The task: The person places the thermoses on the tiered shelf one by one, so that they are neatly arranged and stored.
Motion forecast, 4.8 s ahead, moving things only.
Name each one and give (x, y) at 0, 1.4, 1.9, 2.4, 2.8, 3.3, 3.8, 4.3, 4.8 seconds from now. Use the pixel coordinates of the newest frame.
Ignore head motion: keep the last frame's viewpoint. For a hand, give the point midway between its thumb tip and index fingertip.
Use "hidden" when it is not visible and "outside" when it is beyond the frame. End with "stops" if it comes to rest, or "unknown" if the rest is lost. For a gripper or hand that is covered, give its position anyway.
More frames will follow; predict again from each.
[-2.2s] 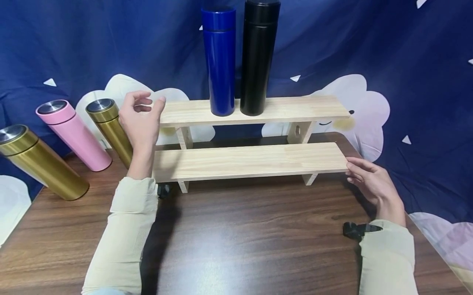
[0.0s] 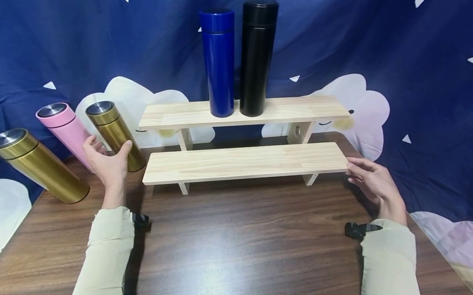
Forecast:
gold thermos: (116, 136) (116, 136) (115, 136) (115, 135) (113, 132) (116, 123) (121, 117) (124, 110) (129, 101)
left hand: (118, 137) (125, 137) (125, 137) (125, 137) (123, 134) (124, 125) (128, 119) (129, 113) (133, 105)

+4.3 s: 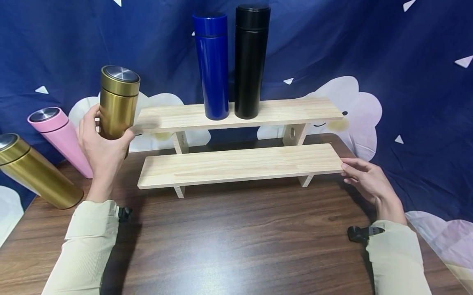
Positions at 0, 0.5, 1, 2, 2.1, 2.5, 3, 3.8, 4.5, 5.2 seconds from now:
gold thermos: (117, 113) (122, 104) (130, 95) (143, 78) (144, 77) (152, 72) (160, 69) (160, 70) (169, 69) (169, 68)
left hand: (123, 116) (127, 108) (134, 98) (146, 83) (147, 82) (155, 76) (166, 71) (169, 71) (178, 69) (177, 69)

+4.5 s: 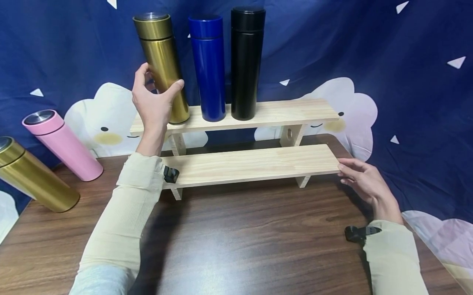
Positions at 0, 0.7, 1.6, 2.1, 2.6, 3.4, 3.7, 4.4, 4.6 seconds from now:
left hand: (174, 71) (173, 71) (158, 79) (128, 97) (115, 111) (71, 138) (51, 152) (21, 176) (20, 175)

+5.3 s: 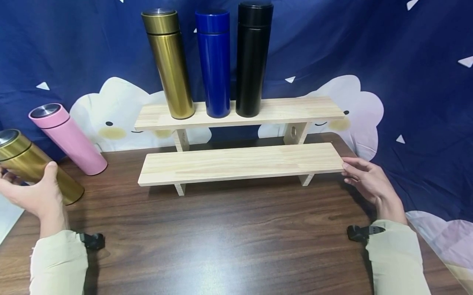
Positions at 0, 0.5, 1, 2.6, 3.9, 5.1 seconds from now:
gold thermos: (38, 167) (38, 167) (34, 168) (60, 154) (103, 149) (142, 143)
left hand: (33, 163) (34, 163) (34, 162) (65, 144) (110, 142) (146, 137)

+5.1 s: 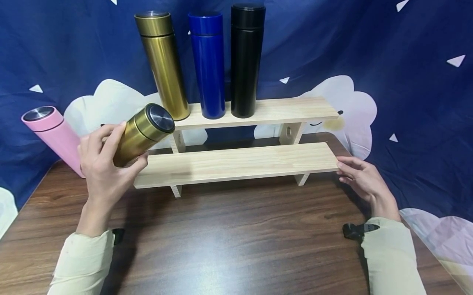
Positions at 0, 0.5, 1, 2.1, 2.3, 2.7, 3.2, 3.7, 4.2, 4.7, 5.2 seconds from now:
gold thermos: (133, 143) (146, 136) (162, 131) (186, 122) (192, 121) (199, 118) (212, 118) (221, 120) (227, 122) (230, 123) (233, 124)
left hand: (141, 139) (154, 132) (168, 126) (192, 116) (198, 116) (205, 112) (217, 112) (226, 112) (231, 113) (234, 115) (237, 115)

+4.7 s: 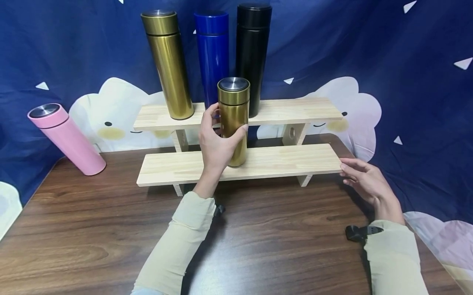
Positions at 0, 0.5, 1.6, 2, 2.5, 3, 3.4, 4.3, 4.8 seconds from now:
left hand: (238, 115) (241, 115) (213, 123) (198, 126) (181, 128) (175, 130) (165, 135) (123, 134) (100, 139)

